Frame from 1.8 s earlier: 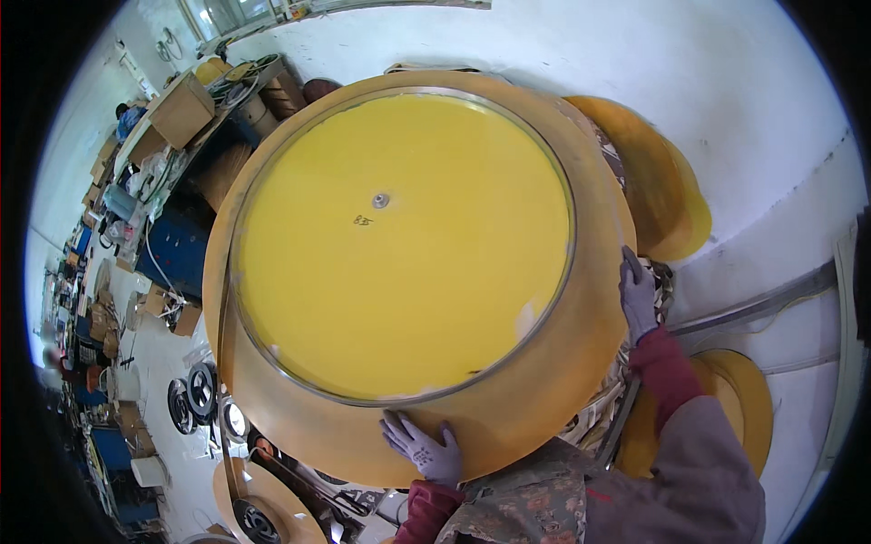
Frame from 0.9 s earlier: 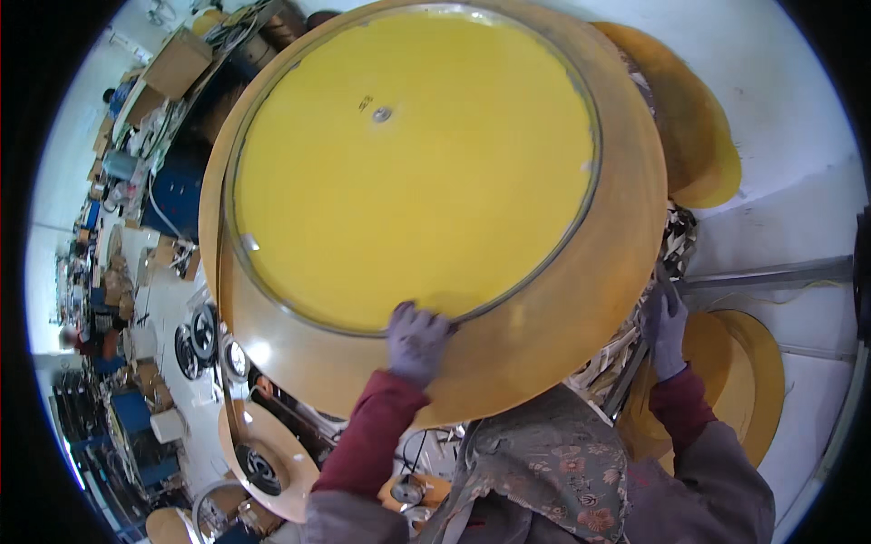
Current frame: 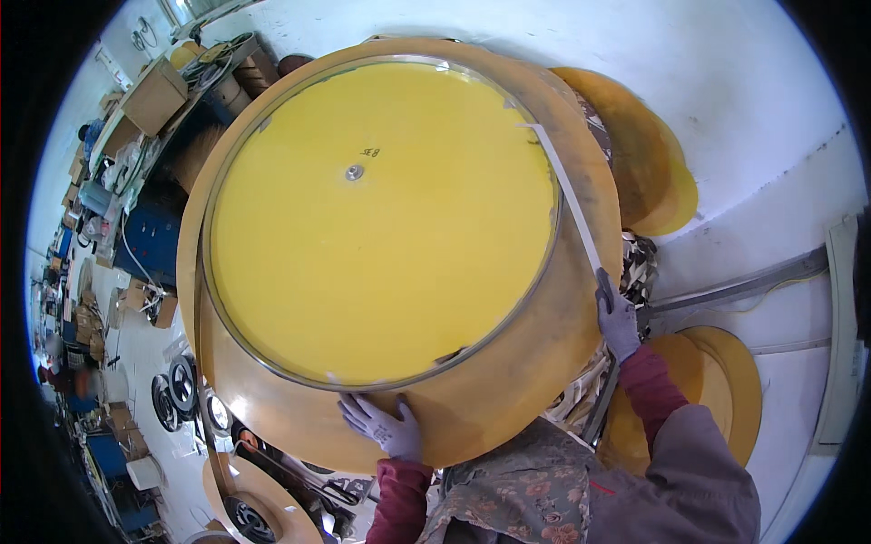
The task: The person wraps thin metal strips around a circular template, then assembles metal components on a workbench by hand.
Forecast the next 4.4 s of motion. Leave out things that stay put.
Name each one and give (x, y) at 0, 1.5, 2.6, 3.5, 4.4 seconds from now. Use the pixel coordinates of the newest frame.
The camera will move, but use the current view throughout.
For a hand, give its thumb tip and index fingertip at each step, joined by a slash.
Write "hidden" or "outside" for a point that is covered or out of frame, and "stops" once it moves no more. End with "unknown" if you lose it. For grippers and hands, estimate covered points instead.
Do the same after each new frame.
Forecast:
long L-shaped metal hook tool: (570, 201) (574, 194) (559, 139) (576, 233) (610, 199)
left hand: (396, 402)/(351, 392) (507, 331)/(493, 317) (311, 420)/(286, 398) (297, 381)/(271, 370) (237, 367)/(232, 359)
right hand: (607, 293)/(607, 270) (612, 290)/(612, 271) (593, 222)/(595, 201) (591, 257)/(584, 254) (576, 147)/(564, 149)

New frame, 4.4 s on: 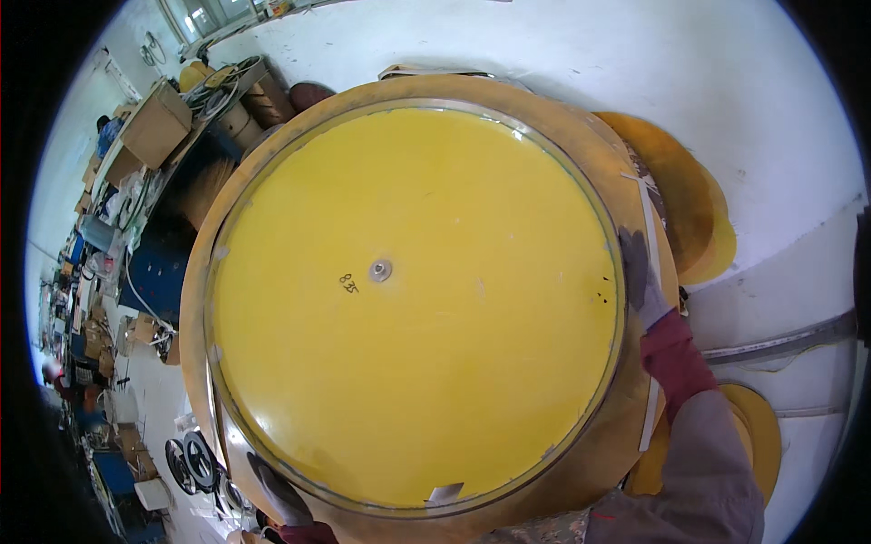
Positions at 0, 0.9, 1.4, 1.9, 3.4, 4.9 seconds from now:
large yellow circular template on orange turntable: (415, 302) (387, 312) (362, 354) (365, 356) (365, 356) (354, 387)
long L-shaped metal hook tool: (655, 292) (655, 292) (543, 315) (304, 476) (369, 482) (643, 333)
left hand: (258, 470)/(250, 455) (409, 515)/(364, 503) (314, 540)/(292, 530) unknown
right hand: (632, 234)/(614, 228) (667, 374)/(671, 360) (569, 450)/(571, 433) outside/(391, 513) (513, 509)/(490, 503) (669, 365)/(670, 396)

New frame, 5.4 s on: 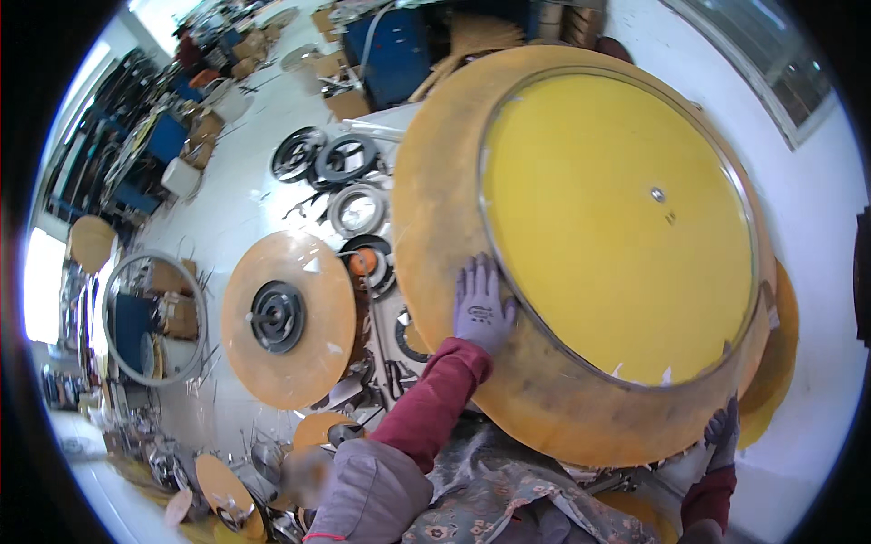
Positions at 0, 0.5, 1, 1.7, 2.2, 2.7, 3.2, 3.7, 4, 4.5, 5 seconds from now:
large yellow circular template on orange turntable: (618, 226) (584, 205) (526, 163) stops
long L-shaped metal hook tool: (753, 360) (662, 223) (573, 170) (573, 170) (573, 170) hidden hidden hidden hidden hidden hidden
small black ring spool: (276, 317) (276, 317) (285, 317) (249, 211) (278, 195) stops
wide grey ring spool: (346, 158) (346, 158) (337, 159) (263, 141) (270, 317) (286, 315) (274, 332) stops
left hand: (509, 300)/(488, 262) (517, 314)/(499, 267) (303, 372)/(306, 354) (259, 230)/(253, 204) (217, 269)/(199, 250) (393, 508)/(374, 502) (411, 510)/(411, 509) (361, 532)/(363, 528) (359, 536)/(359, 533) (365, 539)/(351, 531) (363, 542)/(348, 535)
right hand: (735, 405)/(727, 414) (683, 318)/(691, 299) (347, 174)/(343, 159) (269, 124)/(272, 126) (308, 352)/(274, 326) (333, 327)/(296, 322) (310, 463)/(293, 464) (342, 528)/(341, 524) stops

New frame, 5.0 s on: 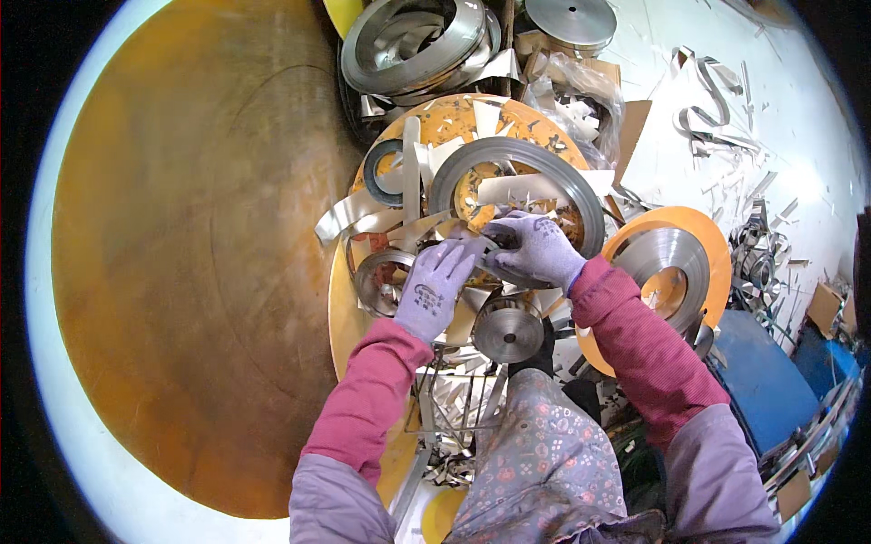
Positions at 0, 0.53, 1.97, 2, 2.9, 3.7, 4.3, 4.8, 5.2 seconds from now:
coil of shiny metal strip: (517, 211) (517, 213) (705, 261) (726, 287) outside outside hidden hidden (800, 453)
left hand: (453, 286)/(472, 252) (462, 297)/(486, 264) (781, 473)/(795, 296) unknown
right hand: (497, 258)/(489, 229) (502, 250)/(493, 231) (622, 350)/(655, 273) (624, 361)/(664, 268) (535, 453)/(602, 348) outside outside unknown

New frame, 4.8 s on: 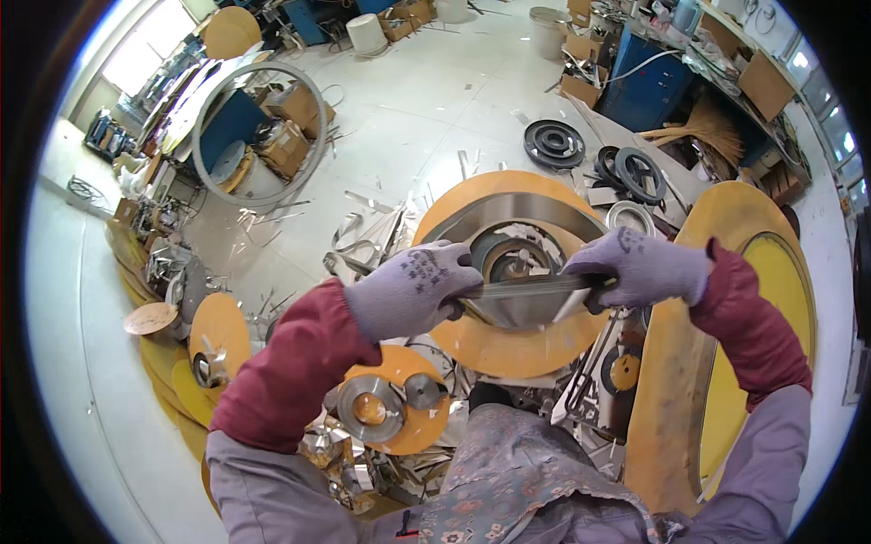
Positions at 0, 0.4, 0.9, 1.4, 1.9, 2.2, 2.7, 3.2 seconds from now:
coil of shiny metal strip: (520, 265) (517, 278) (516, 287) (521, 284) (525, 290) (507, 276) (517, 283) (520, 288)
left hand: (455, 320)/(469, 297) (465, 333)/(476, 324) (484, 358)/(506, 338) (498, 340)/(498, 292) (470, 292)/(450, 258) (479, 307)/(474, 265) (496, 340)/(505, 299) (508, 374)/(516, 326)
right hand: (598, 311)/(573, 286) (566, 334)/(550, 318) (541, 356)/(533, 338) (561, 377)/(548, 323) (616, 295)/(613, 247) (600, 255)/(614, 212) (556, 327)/(565, 276) (541, 357)/(547, 294)

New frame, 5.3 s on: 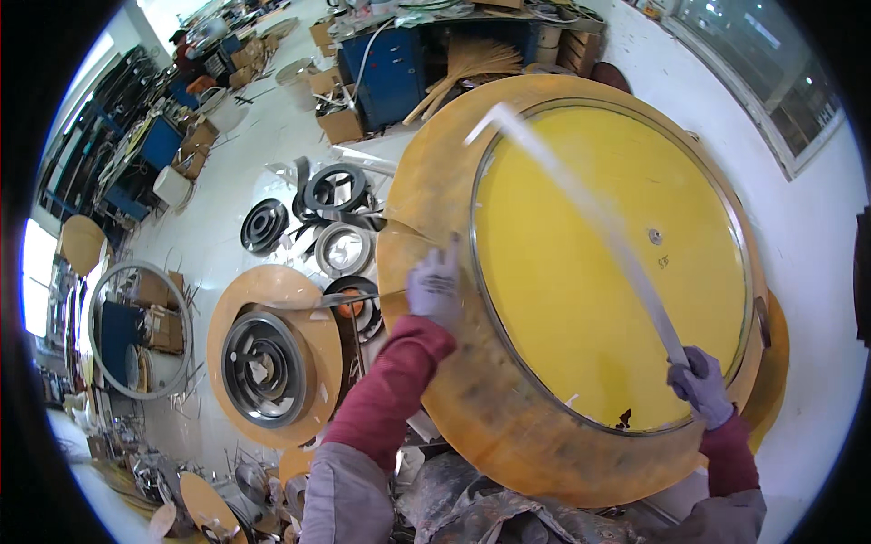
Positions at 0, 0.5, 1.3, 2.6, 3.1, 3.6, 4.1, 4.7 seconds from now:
long L-shaped metal hook tool: (606, 224) (579, 212) (706, 173) (660, 168) (709, 217) (742, 376) (673, 511) (555, 349)
left hand: (439, 280)/(445, 241) (469, 329)/(462, 292) (507, 419)/(487, 390) (470, 350)/(461, 311) (492, 420)/(494, 386) (463, 289)/(468, 267) (495, 401)/(493, 380) (527, 427)/(523, 389)
right hand: (676, 370)/(673, 360) (682, 278)/(678, 262) (708, 225)/(706, 227) (677, 238)/(677, 226) (717, 285)/(718, 273) (717, 438)/(719, 428) outside (622, 468)/(627, 460)

